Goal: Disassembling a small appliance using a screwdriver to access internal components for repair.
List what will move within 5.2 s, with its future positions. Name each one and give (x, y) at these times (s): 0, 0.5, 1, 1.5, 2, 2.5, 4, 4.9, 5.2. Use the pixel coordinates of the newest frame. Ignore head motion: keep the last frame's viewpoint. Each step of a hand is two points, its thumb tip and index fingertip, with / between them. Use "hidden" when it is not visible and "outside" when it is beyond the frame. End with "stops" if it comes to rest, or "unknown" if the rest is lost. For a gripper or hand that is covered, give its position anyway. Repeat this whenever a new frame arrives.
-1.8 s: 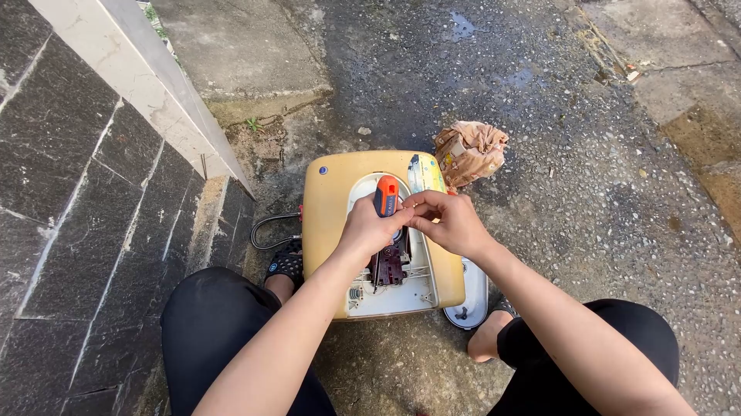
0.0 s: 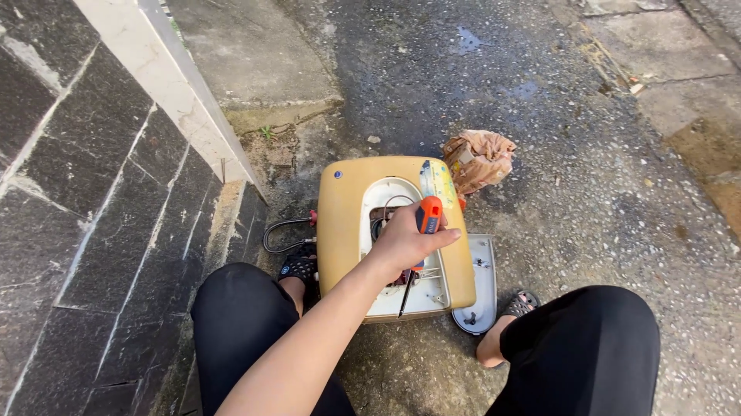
orange and blue screwdriver: (423, 240) (411, 243) (391, 232) (398, 210) (397, 199) (388, 195) (363, 185) (375, 195) (373, 190)
left hand: (454, 235)/(441, 226) (444, 216)/(428, 215) (418, 224)/(403, 221) (421, 207)/(408, 207) (423, 196)/(409, 200) (414, 192)/(398, 196) (388, 173)/(364, 183) (381, 151)/(373, 177) (393, 168)/(374, 183)

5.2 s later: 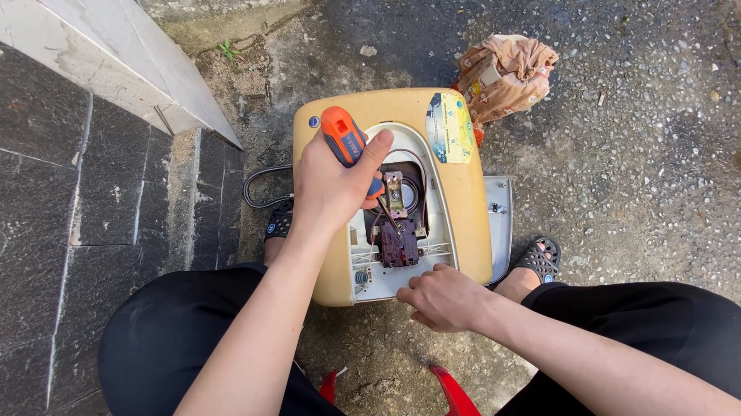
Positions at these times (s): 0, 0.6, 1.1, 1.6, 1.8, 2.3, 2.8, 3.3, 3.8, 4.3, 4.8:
orange and blue screwdriver: (360, 169) (407, 184) (399, 174) (400, 175) (396, 172) (401, 171) (441, 204) (418, 191) (396, 168) (385, 154) (411, 175)
left hand: (388, 137)/(361, 154) (441, 182)/(411, 179) (436, 173)/(406, 168) (435, 174)/(403, 168) (432, 172)/(398, 165) (437, 171)/(402, 168) (470, 216)/(448, 192) (455, 199)/(424, 186) (440, 161)/(412, 159) (372, 122)/(372, 129) (410, 150)/(412, 156)
right hand: (414, 317)/(411, 303) (412, 319)/(410, 304) (417, 322)/(413, 306) (416, 322)/(413, 305) (416, 323)/(412, 305) (414, 321)/(412, 303) (412, 318)/(408, 302) (412, 314)/(410, 301) (424, 226)/(421, 215) (454, 193)/(464, 200) (433, 203)/(451, 208)

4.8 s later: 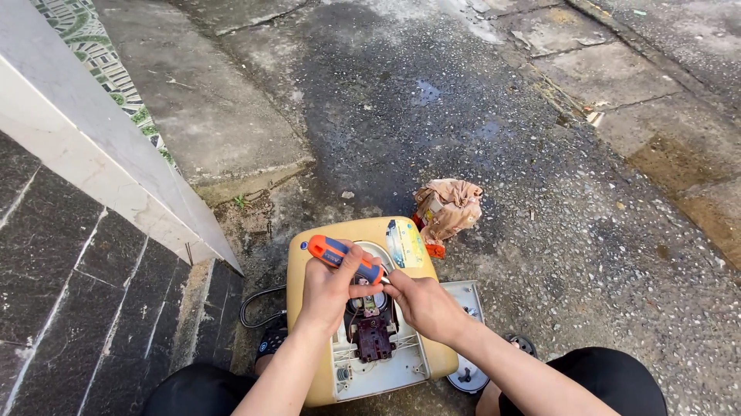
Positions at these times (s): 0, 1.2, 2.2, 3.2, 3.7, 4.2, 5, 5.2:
orange and blue screwdriver: (366, 268) (371, 258) (378, 264) (437, 279) (442, 303) (439, 301) (439, 300) (434, 298)
left hand: (358, 248)/(363, 254) (348, 249)/(315, 237) (355, 253)/(329, 251) (425, 314)/(405, 307) (436, 320)/(414, 326) (438, 337)/(421, 329) (435, 330)/(415, 328) (426, 328)/(413, 323)
right hand: (387, 290)/(401, 293) (430, 249)/(418, 250) (426, 255)/(429, 256) (461, 234)/(460, 221) (484, 225)/(474, 252) (485, 226)/(472, 256) stops

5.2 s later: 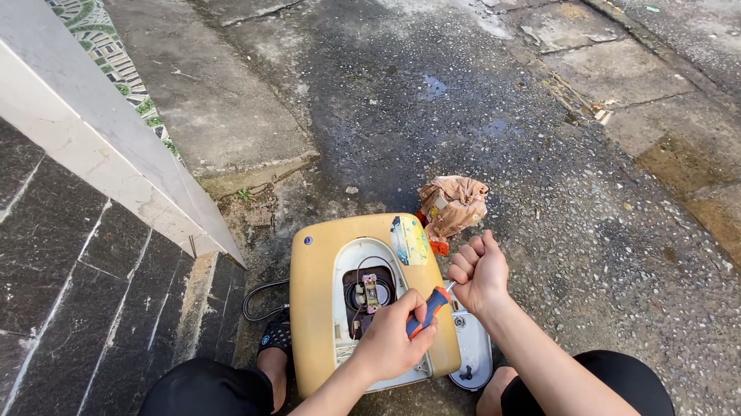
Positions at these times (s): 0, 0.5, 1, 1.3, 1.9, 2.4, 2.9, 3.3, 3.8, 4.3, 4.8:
orange and blue screwdriver: (439, 298) (379, 253) (370, 273) (393, 292) (389, 289) (417, 257) (436, 232) (478, 254) (437, 282) (378, 396) outside
left hand: (431, 329)/(417, 323) (347, 238)/(337, 239) (374, 255)/(369, 245) (412, 291)/(408, 273) (390, 285)/(377, 247) (381, 340)/(355, 302) (373, 354)/(362, 326) (377, 356)/(362, 323) (380, 353)/(364, 312) (373, 350)/(366, 320) (378, 352)/(365, 324)
right hand: (489, 231)/(482, 256) (435, 245)/(423, 266) (391, 319)/(392, 317) (391, 331)/(395, 334) (382, 321)/(385, 329) (394, 290)/(394, 293) (422, 263)/(421, 260) (447, 257)/(457, 285) (403, 288)/(427, 298) (383, 380)/(384, 369) (377, 346)/(381, 347)

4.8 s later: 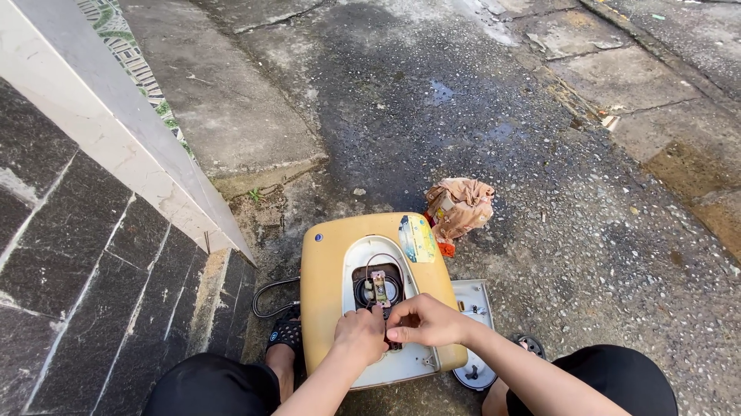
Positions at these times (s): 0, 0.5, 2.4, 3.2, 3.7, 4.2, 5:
orange and blue screwdriver: (375, 413) outside (426, 332) (368, 290) (357, 288) (346, 298) (355, 296)
left hand: (387, 347)/(374, 320) (376, 335)/(357, 324) (400, 371)/(400, 363) (354, 315)/(354, 306) (357, 312)/(357, 308) (354, 318)/(355, 309) (350, 308)/(357, 303)
right hand: (388, 336)/(392, 339) (395, 344)/(399, 339) (437, 341)/(429, 319) (420, 347)/(392, 307) (418, 349)/(393, 307) (414, 350)/(392, 306) (405, 348)/(389, 302)

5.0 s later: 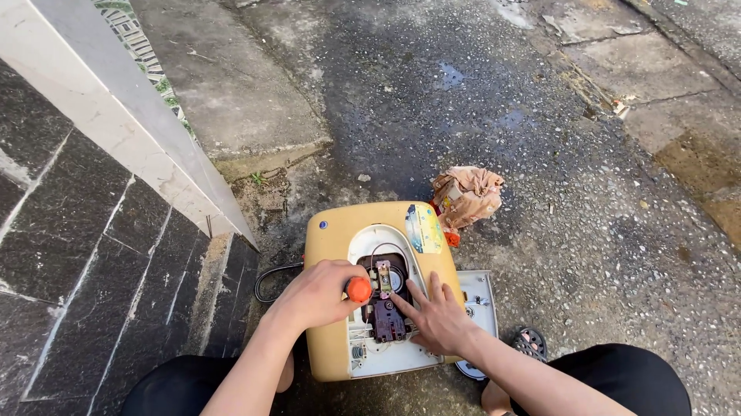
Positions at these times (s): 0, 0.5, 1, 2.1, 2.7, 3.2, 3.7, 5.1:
orange and blue screwdriver: (359, 290) (356, 302) (353, 307) (363, 297) (355, 262) (353, 263) (325, 271) (360, 281)
left hand: (352, 300)/(360, 295) (354, 313)/(359, 308) (364, 325)/(362, 314) (360, 309)/(375, 295) (377, 271)/(364, 271) (369, 269)/(366, 255) (342, 277)/(340, 261) (379, 290)/(379, 270)
right hand: (406, 340)/(391, 293) (541, 343)/(533, 243) outside/(573, 405) unknown

